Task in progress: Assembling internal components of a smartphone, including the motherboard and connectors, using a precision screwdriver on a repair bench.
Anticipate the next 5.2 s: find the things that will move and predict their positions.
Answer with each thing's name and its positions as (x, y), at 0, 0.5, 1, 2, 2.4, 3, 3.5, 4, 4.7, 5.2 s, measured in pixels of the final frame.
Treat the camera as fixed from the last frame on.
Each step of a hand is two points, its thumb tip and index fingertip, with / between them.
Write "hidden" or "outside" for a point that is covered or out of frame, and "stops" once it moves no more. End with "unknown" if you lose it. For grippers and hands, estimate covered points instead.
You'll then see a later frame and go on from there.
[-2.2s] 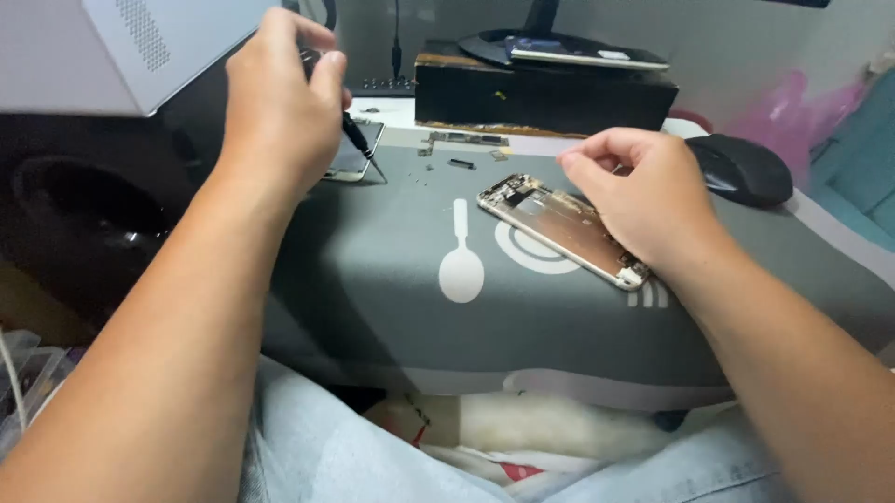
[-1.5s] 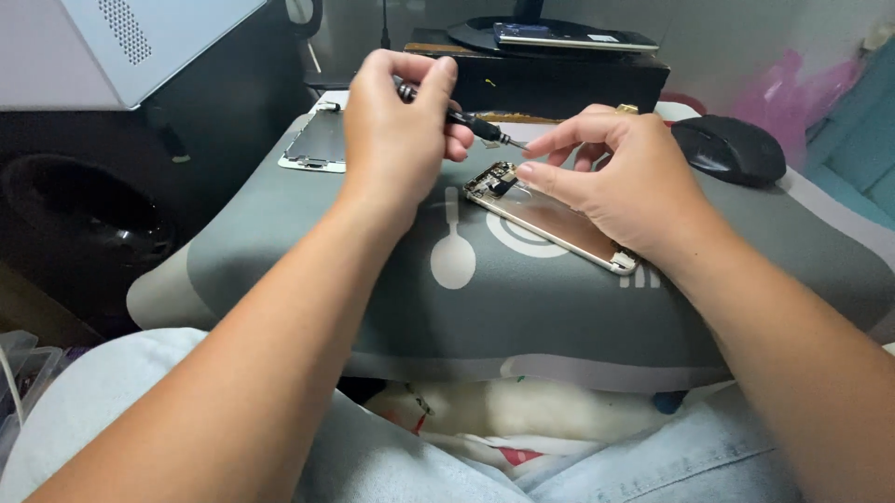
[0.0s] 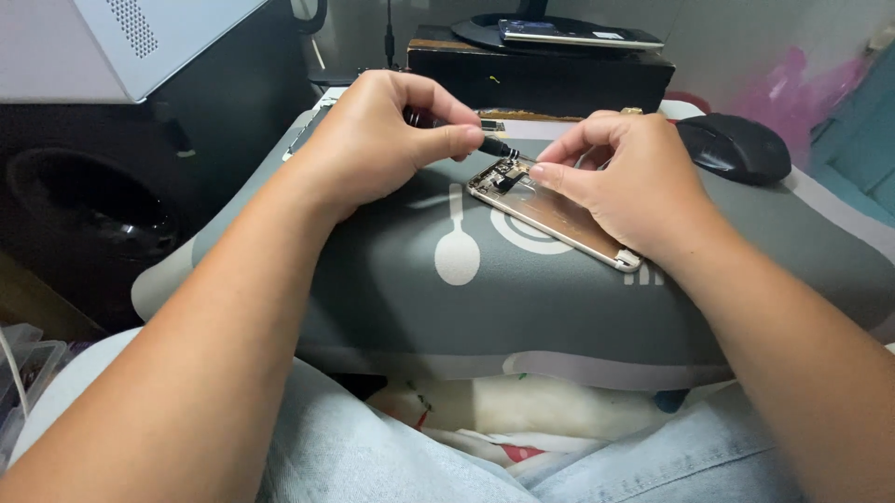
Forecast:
black precision screwdriver: (468, 137) (479, 141) (502, 150) (513, 164) (513, 164) (506, 166) (513, 170) (534, 174) (540, 175) (482, 86)
left hand: (480, 141)/(475, 139) (481, 139)/(478, 141) (499, 149)/(497, 152) (510, 161)/(509, 173) (509, 160)/(510, 173) (511, 161)/(512, 160) (520, 171)/(525, 161) (516, 154)/(517, 168) (522, 155)/(525, 166) (458, 84)/(463, 98)
right hand: (530, 172)/(542, 178) (542, 186)/(531, 151) (604, 183)/(587, 193) (606, 181)/(574, 186) (608, 183)/(574, 187) (604, 188)/(582, 178) (604, 191)/(578, 181) (603, 192)/(580, 180) (604, 191)/(580, 180) (593, 181)/(559, 184)

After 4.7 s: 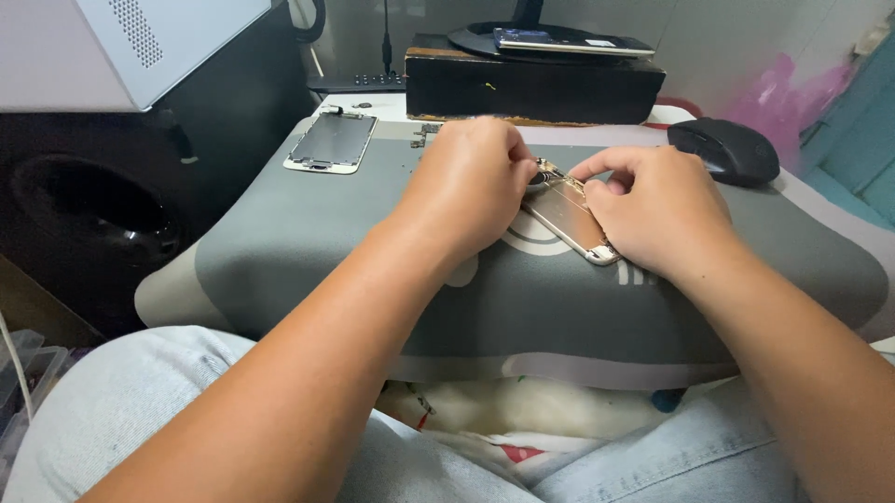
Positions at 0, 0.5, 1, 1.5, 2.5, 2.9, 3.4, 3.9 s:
black precision screwdriver: (536, 179) (478, 93) (336, 54) (306, 24) (339, 96) (439, 97) (452, 84) (364, 50)
open gold phone housing: (565, 212) (563, 214) (537, 203) (559, 192) (550, 196) stops
tiny silver metal bracket: hidden hidden hidden hidden (479, 93) (501, 112) (492, 115) (518, 173)
left hand: (518, 160)/(521, 170) (455, 91)/(460, 105) (311, 54)/(331, 28) (338, 20)/(354, 14) (325, 26)/(354, 57) (499, 107)/(486, 132) (478, 119)/(457, 140) (408, 70)/(388, 79)
right hand: (599, 194)/(575, 183) (587, 185)/(554, 188) (495, 212)/(498, 189) (524, 222)/(498, 192) (479, 104)/(488, 136) (508, 100)/(511, 137) (501, 110)/(497, 117) (526, 167)/(529, 182)

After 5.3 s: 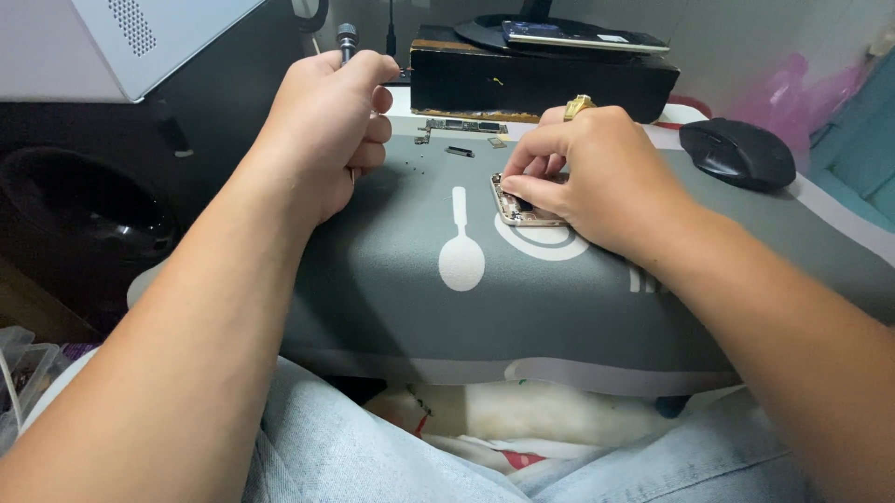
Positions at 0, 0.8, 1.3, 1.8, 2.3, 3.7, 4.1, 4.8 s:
black precision screwdriver: (347, 56) (360, 92) (409, 84) (452, 100) (453, 103) (470, 95) (471, 96) (480, 92)
left hand: (390, 67)/(378, 78) (359, 64)/(366, 80) (414, 61)/(423, 72) (464, 66)/(451, 109) (464, 69)/(452, 108) (488, 89)/(461, 28) (488, 91)/(466, 28) (502, 89)/(467, 35)
right hand: (507, 186)/(509, 192) (515, 161)/(504, 165) (507, 170)/(511, 157) (510, 167)/(522, 167) (512, 165)/(521, 169) (510, 221)/(498, 201) stops

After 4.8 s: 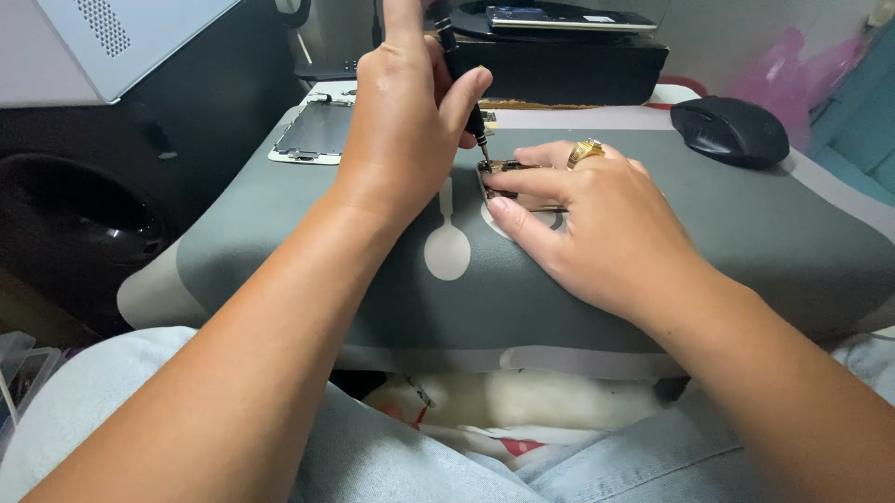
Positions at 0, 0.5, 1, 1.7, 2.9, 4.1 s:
black precision screwdriver: (460, 78) (463, 79) (497, 81) (495, 81) (568, 159) (496, 81)
left hand: (482, 74)/(443, 20) (486, 79)/(449, 38) (502, 71)/(494, 32) (499, 60)/outside (505, 164)/(578, 153) (472, 108)/outside
right hand: (495, 208)/(484, 187) (495, 208)/(486, 188) (496, 206)/(489, 189) (498, 206)/(486, 191) (509, 211)/(513, 227) (508, 210)/(489, 187)

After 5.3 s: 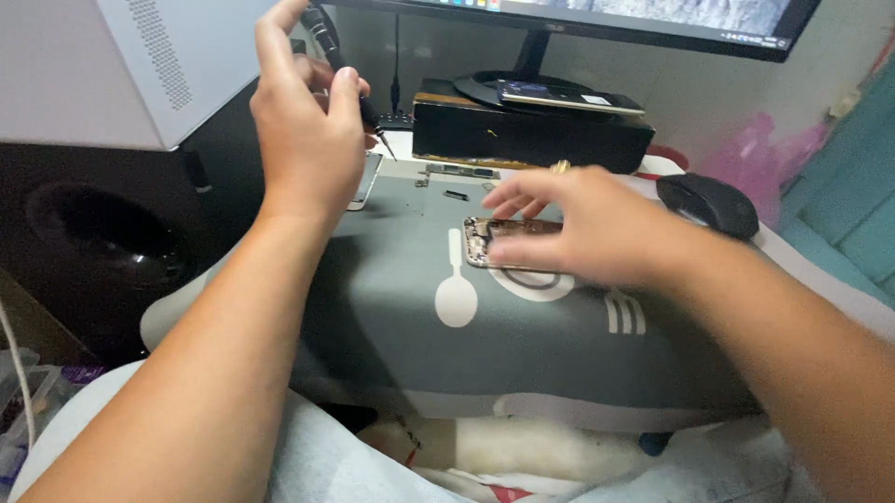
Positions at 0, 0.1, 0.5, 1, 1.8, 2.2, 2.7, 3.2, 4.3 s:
black precision screwdriver: (347, 77) (340, 76) (354, 103) (411, 100) (528, 186) (544, 185) (480, 141) (460, 135) (524, 188)
open gold phone housing: (538, 242) (538, 242) (538, 242) (538, 242) (564, 253) (576, 244) (558, 236) stops
small black oblong phone component: (456, 196) (456, 196) (457, 192) (580, 208) (583, 215) (608, 225) (559, 244) (539, 253) (549, 256)
left hand: (338, 78)/(312, 6) (332, 75)/(306, 8) (343, 84)/(343, 44) (432, 145)/(464, 157) (548, 268)/(566, 257) (537, 231)/(544, 232) (494, 188)/(501, 198) (468, 177)/(484, 188) (538, 247)/(539, 256)
right hand: (490, 263)/(485, 218) (486, 199)/(483, 186) (457, 192)/(474, 197) (581, 208)/(598, 215) (593, 217)/(596, 221) (612, 231)/(613, 245) (560, 245)/(569, 254) (538, 254)/(549, 256) (563, 254)/(554, 261)

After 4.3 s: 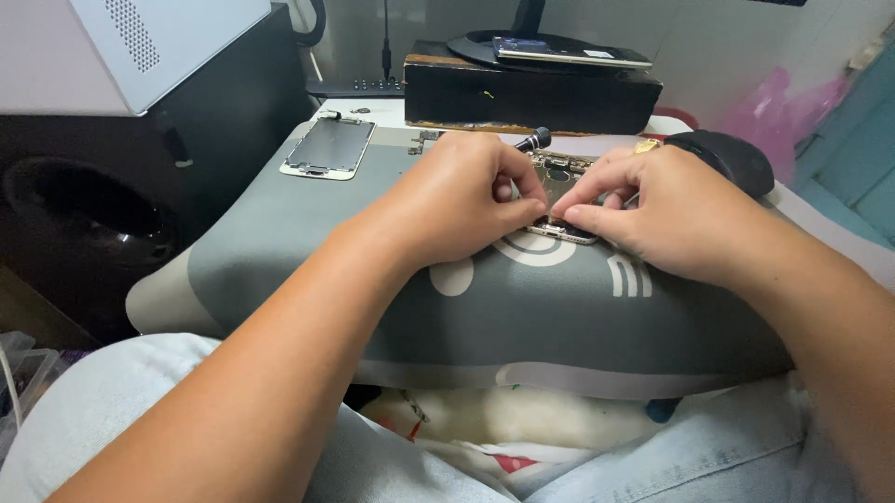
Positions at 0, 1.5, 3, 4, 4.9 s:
black precision screwdriver: (523, 147) (518, 152) (376, 104) stops
left hand: (539, 209)/(541, 219) (534, 214)/(523, 230) (385, 87)/(373, 91) (392, 89)/(380, 90) (390, 86)/(379, 86)
right hand: (566, 217)/(557, 225) (547, 207)/(554, 228) (529, 216)/(526, 222) (540, 222)/(544, 227) (539, 224)/(556, 229)

